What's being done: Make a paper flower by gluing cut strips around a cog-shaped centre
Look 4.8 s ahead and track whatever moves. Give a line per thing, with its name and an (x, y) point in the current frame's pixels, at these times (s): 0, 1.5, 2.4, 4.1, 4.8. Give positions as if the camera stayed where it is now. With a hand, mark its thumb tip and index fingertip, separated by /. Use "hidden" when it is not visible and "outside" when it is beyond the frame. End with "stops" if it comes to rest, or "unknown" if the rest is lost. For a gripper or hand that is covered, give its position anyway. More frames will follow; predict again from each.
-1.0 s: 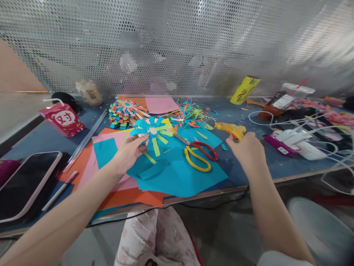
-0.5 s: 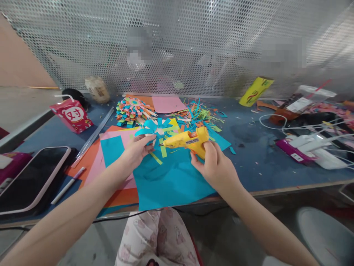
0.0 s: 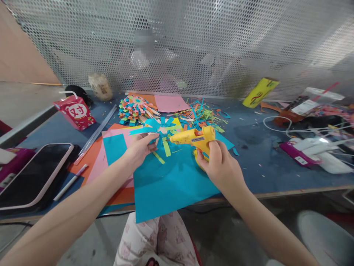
yellow hot glue gun: (196, 138) (203, 137) (253, 149) hidden (251, 144)
left hand: (160, 133)/(155, 135) (160, 132)/(155, 134) (157, 131)/(154, 132) (155, 128)/(152, 129) (162, 124)/(162, 135)
right hand: (201, 148)/(206, 143) (209, 149)/(210, 141) (223, 141)/(217, 138) unknown

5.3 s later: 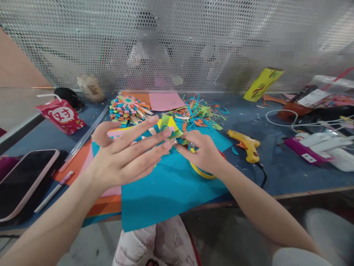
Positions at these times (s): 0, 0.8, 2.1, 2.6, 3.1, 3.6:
paper flower with cog-shaped centre and blue and green strips: (173, 138) (163, 146) (166, 144) (167, 145) (163, 150) (157, 160)
right hand: (175, 144)/(174, 146) (182, 144)/(172, 146) (183, 145)/(177, 146) (181, 146)/(177, 147) (180, 148)/(173, 149) (171, 155)/(169, 153)

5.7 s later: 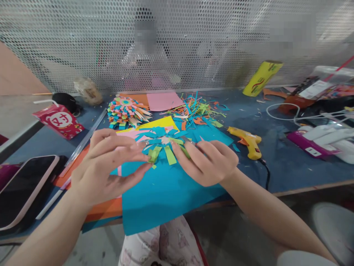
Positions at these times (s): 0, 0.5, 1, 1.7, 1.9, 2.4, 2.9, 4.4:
paper flower with cog-shaped centre and blue and green strips: (164, 142) (165, 143) (163, 146) (164, 147) (164, 147) (164, 146) (159, 148) (156, 170)
left hand: (146, 162)/(155, 154) (147, 156)/(155, 154) (147, 156)/(155, 153) (147, 159)/(158, 159) (146, 157)/(158, 158) (147, 157)/(157, 158) (145, 154)/(143, 122) (153, 148)/(150, 129)
right hand: (181, 150)/(172, 146) (184, 152)/(172, 148) (180, 155)/(170, 151) (178, 155)/(169, 152) (177, 155)/(170, 152) (178, 155)/(170, 151) (178, 149)/(170, 147) (172, 163)/(169, 163)

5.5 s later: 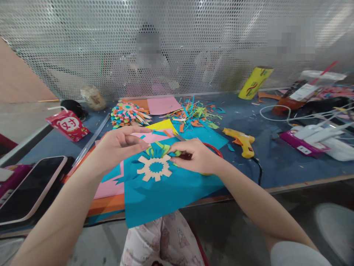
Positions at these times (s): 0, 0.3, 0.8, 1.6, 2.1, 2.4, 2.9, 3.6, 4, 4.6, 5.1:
paper flower with cog-shaped centre and blue and green strips: (155, 165) (158, 143) (162, 139) (162, 139) (163, 138) (159, 137) (158, 154) (159, 156) (158, 156) (158, 156) (160, 153)
left hand: (152, 144)/(151, 133) (139, 128)/(136, 121) (152, 146)/(147, 132) (153, 147)/(150, 133) (152, 146)/(149, 134) (124, 128)/(111, 104) (160, 130)/(158, 115) (154, 146)/(156, 123) (152, 144)/(154, 121) (149, 140)/(149, 116) (145, 130)/(142, 107)
right hand: (169, 159)/(167, 159) (175, 146)/(167, 145) (174, 149)/(162, 148) (173, 150)/(164, 149) (174, 148)/(168, 143) (181, 137)/(173, 135) (172, 150)/(168, 148) (172, 151)/(168, 150) (171, 152)/(167, 152) (172, 153)/(163, 154) (174, 151)/(168, 151)

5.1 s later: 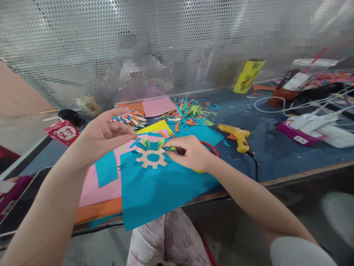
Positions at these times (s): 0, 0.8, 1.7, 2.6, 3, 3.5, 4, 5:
paper flower with cog-shaped centre and blue and green strips: (153, 155) (153, 137) (152, 149) (142, 139) (144, 140) stops
left hand: (134, 134)/(132, 111) (117, 128)/(114, 108) unknown
right hand: (166, 152)/(161, 152) (172, 141)/(164, 138) (175, 146)/(162, 143) (166, 151)/(159, 148) (168, 151)/(161, 145) (169, 148)/(160, 143) (165, 146)/(166, 144) (159, 147)/(169, 149)

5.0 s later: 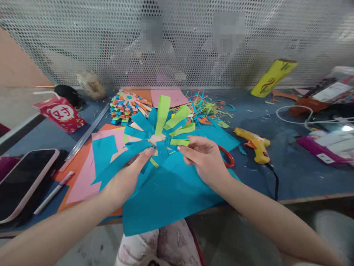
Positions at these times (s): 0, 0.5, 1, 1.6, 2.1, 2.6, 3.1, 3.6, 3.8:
paper flower with cog-shaped centre and blue and green strips: (158, 138) (160, 139) (151, 132) (159, 137) (161, 142) (157, 151) (149, 139) (149, 147) (152, 150)
left hand: (152, 148)/(154, 152) (153, 150)/(155, 151) (144, 140)/(150, 143) (147, 132)/(148, 141) (91, 138)/(137, 137) (154, 151)/(150, 126) (145, 136)/(141, 121) (144, 153)/(149, 136) (147, 153)/(150, 139)
right hand: (177, 148)/(186, 151) (179, 145)/(188, 147) (185, 139)/(187, 140) (190, 138)/(174, 130) (181, 141)/(183, 142) (181, 140)/(181, 137) (206, 122)/(203, 123) (225, 149)/(225, 143) (213, 151)/(205, 161)

